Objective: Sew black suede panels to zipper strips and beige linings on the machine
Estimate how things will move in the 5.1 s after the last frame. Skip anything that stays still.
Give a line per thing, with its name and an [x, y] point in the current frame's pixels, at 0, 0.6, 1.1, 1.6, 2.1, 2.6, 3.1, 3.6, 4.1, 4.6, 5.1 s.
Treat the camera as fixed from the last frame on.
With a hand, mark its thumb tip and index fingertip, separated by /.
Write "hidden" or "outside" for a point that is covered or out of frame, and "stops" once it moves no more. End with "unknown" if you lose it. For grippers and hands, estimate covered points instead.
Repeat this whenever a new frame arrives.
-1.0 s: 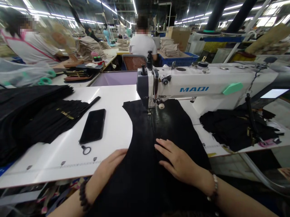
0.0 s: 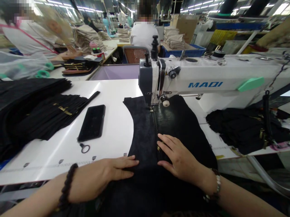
black suede panel with gold zipper: [158, 157] [159, 153] [157, 147] [158, 145] [158, 147] [159, 146] [158, 145] [158, 143] [159, 145] [159, 141] [159, 136]
left hand: [118, 170]/[140, 171] [154, 137]/[154, 123] [153, 139]/[152, 120] [156, 138]/[152, 118] [156, 138]/[153, 118] [157, 138]/[152, 118] [157, 137]/[153, 117] [155, 138]/[154, 122] [156, 148]/[156, 131] [154, 152]/[156, 140] [154, 148]/[157, 136]
right hand: [160, 161]/[157, 144] [163, 156]/[157, 140] [154, 147]/[152, 130] [155, 143]/[153, 127] [156, 122]/[154, 112] [156, 121]/[154, 112] [156, 120]/[154, 111] [160, 129]/[154, 120] [167, 145]/[158, 137] [169, 147]/[159, 139] [166, 139]/[159, 131]

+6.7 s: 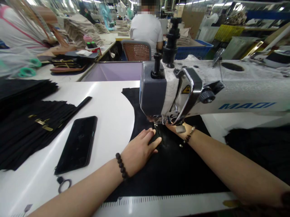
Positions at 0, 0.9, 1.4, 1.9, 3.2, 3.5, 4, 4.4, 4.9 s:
black suede panel with gold zipper: [164, 136] [158, 132] [160, 127] [160, 127] [160, 127] [166, 140] [172, 142] [177, 149] [177, 146]
left hand: [156, 149]/[161, 138] [159, 165]/[163, 151] [157, 151]/[162, 140] [157, 142]/[160, 133] [154, 139]/[157, 131] [145, 132]/[149, 129] [147, 143]/[149, 136] [158, 147]/[157, 133] [158, 154]/[156, 133]

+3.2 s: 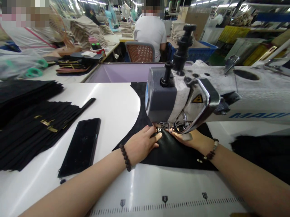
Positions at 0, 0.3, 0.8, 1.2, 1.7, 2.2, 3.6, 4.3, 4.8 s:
black suede panel with gold zipper: [164, 131] [170, 145] [177, 148] [182, 155] [181, 153] [182, 154] [182, 152] [181, 152] [181, 155]
left hand: [158, 144]/[161, 136] [148, 137]/[152, 133] [150, 148]/[152, 140] [162, 153]/[161, 137] [162, 160]/[160, 138] [163, 161]/[158, 138] [162, 154]/[157, 133] [163, 153]/[158, 132] [160, 164]/[157, 138]
right hand: [170, 127]/[165, 127] [175, 167]/[172, 146] [176, 151]/[173, 136] [168, 148]/[167, 135] [167, 149]/[163, 133] [166, 148]/[163, 132] [164, 143]/[161, 130] [164, 143]/[161, 131] [167, 154]/[167, 138]

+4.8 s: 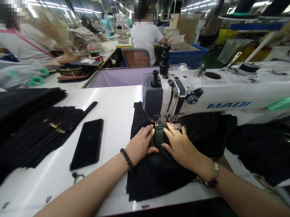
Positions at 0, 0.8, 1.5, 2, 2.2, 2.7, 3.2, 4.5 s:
black suede panel with gold zipper: [176, 146] [163, 176] [159, 182] [159, 180] stops
left hand: [158, 155]/[155, 133] [128, 198]/[128, 164] [130, 200]/[127, 165] [129, 198]/[126, 163] [129, 196]/[127, 163] [129, 193]/[123, 162] [131, 199]/[123, 163] [111, 163]/[106, 154]
right hand: [164, 146]/[163, 133] [200, 206]/[197, 175] [192, 191]/[200, 160] [193, 190]/[194, 160] [193, 189]/[194, 163] [194, 179]/[192, 155] [193, 179]/[202, 150] [207, 148]/[208, 139]

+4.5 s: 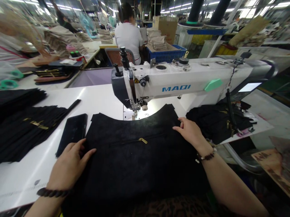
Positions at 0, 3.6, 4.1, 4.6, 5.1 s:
beige lining piece: hidden outside outside [232, 119] [151, 141]
right hand: [175, 127]/[177, 121] outside outside [201, 160]/[191, 153] [159, 164]/[156, 158]

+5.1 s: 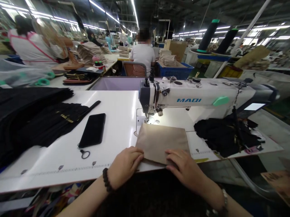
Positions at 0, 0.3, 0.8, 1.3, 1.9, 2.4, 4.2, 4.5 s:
beige lining piece: [162, 143] [161, 140] [162, 143] [172, 149] [168, 145] [167, 140] hidden hidden
left hand: [142, 155]/[145, 158] [139, 152]/[140, 156] [137, 153]/[142, 150] [149, 131]/[154, 128] [146, 130]/[147, 124] [147, 128]/[147, 122] unknown
right hand: [170, 166]/[166, 161] [177, 154]/[177, 161] [175, 156]/[175, 155] [160, 158]/[151, 133] [157, 154]/[148, 130] [154, 146]/[147, 124] [226, 122]/[221, 120] [228, 118]/[224, 117]

